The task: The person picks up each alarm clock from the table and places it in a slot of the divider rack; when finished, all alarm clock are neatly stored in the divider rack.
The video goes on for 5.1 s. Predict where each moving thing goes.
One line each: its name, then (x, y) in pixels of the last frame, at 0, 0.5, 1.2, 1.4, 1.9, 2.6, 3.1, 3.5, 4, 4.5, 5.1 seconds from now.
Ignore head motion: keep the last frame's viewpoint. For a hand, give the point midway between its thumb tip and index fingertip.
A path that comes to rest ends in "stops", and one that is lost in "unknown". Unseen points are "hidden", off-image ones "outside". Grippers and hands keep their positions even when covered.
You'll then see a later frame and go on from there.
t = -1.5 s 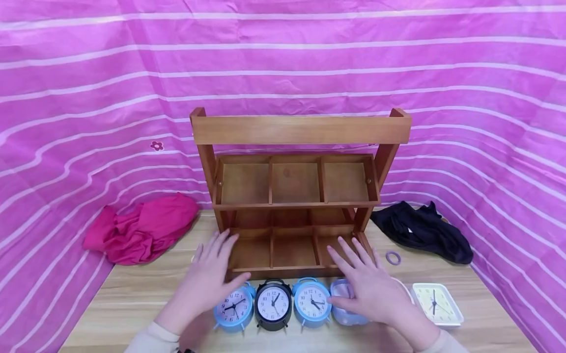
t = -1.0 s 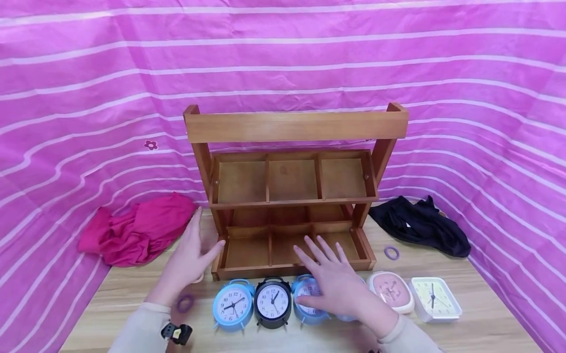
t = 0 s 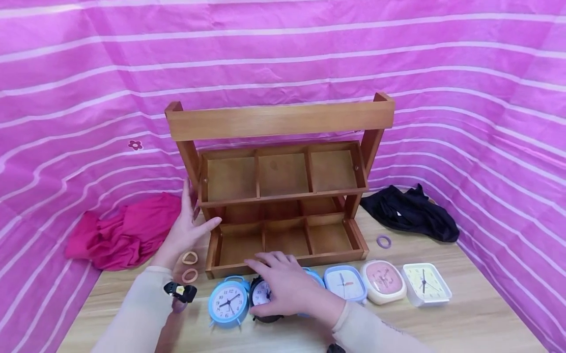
light blue twin-bell alarm clock: (228, 302) (227, 302) (226, 303) (226, 303) (220, 298) (231, 254) (234, 240) (234, 241) (238, 246) stops
left hand: (198, 199) (202, 192) (203, 188) stops
right hand: (242, 288) (221, 305) (217, 308) (216, 308) (214, 303) (224, 258) (226, 243) (226, 245) (230, 249) stops

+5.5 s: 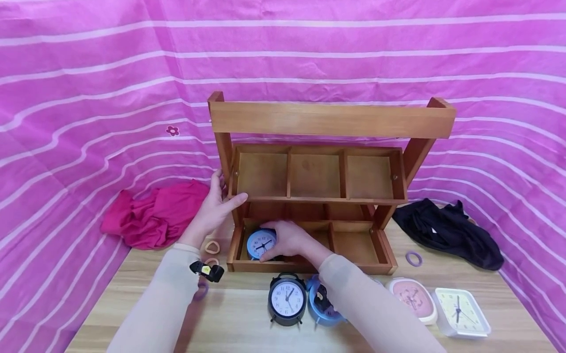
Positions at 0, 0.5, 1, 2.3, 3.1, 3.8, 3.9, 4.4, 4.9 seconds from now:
black twin-bell alarm clock: (287, 299) (287, 299) (287, 299) (287, 299) (285, 298) (283, 287) (285, 282) (293, 265) (303, 248)
right hand: (255, 243) (265, 243) (271, 266) (278, 305) (277, 303) (276, 292) (277, 288) (285, 271) (297, 252)

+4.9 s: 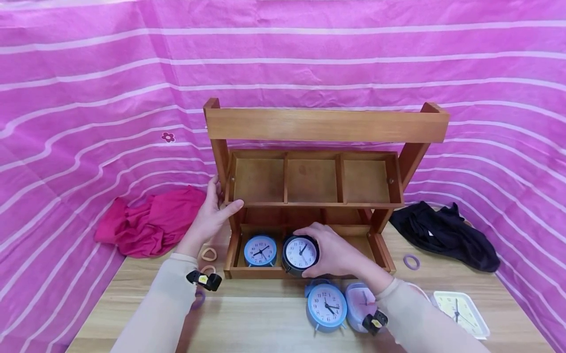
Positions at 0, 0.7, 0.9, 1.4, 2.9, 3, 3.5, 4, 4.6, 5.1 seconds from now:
right hand: (295, 257) (302, 247) (302, 250) (301, 251) (302, 251) (304, 250) (304, 264) (307, 288) (314, 321) (315, 319)

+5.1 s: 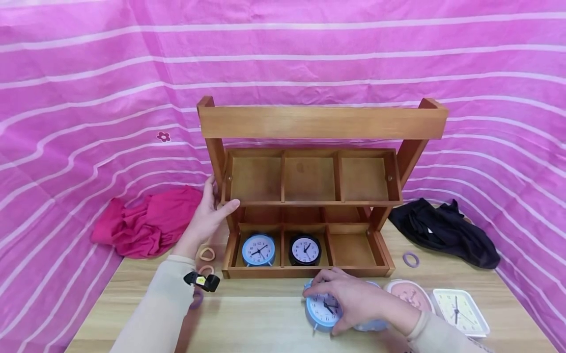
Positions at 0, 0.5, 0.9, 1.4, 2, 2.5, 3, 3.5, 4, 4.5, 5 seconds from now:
light blue twin-bell alarm clock: (325, 306) (324, 307) (324, 303) (327, 299) (340, 273) (353, 252) (353, 245) (352, 245) stops
right hand: (313, 319) (314, 318) (314, 311) (318, 307) (332, 283) (344, 259) (346, 251) stops

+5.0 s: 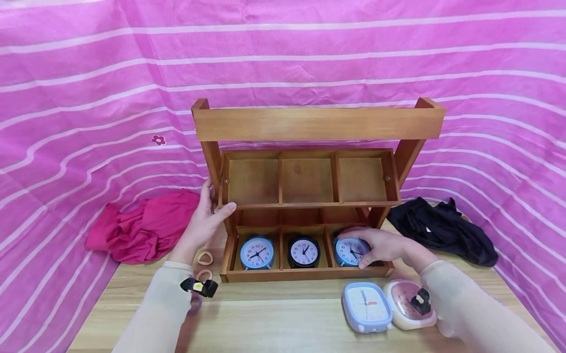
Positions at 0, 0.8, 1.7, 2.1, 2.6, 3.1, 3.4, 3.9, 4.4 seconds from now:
pale blue rounded square alarm clock: (366, 305) (366, 305) (365, 307) (364, 306) (353, 287) (331, 237) (309, 211) (269, 183) (253, 180)
right hand: (346, 254) (343, 265) (351, 318) (351, 316) (341, 295) (318, 243) (294, 214) (253, 188) (236, 183)

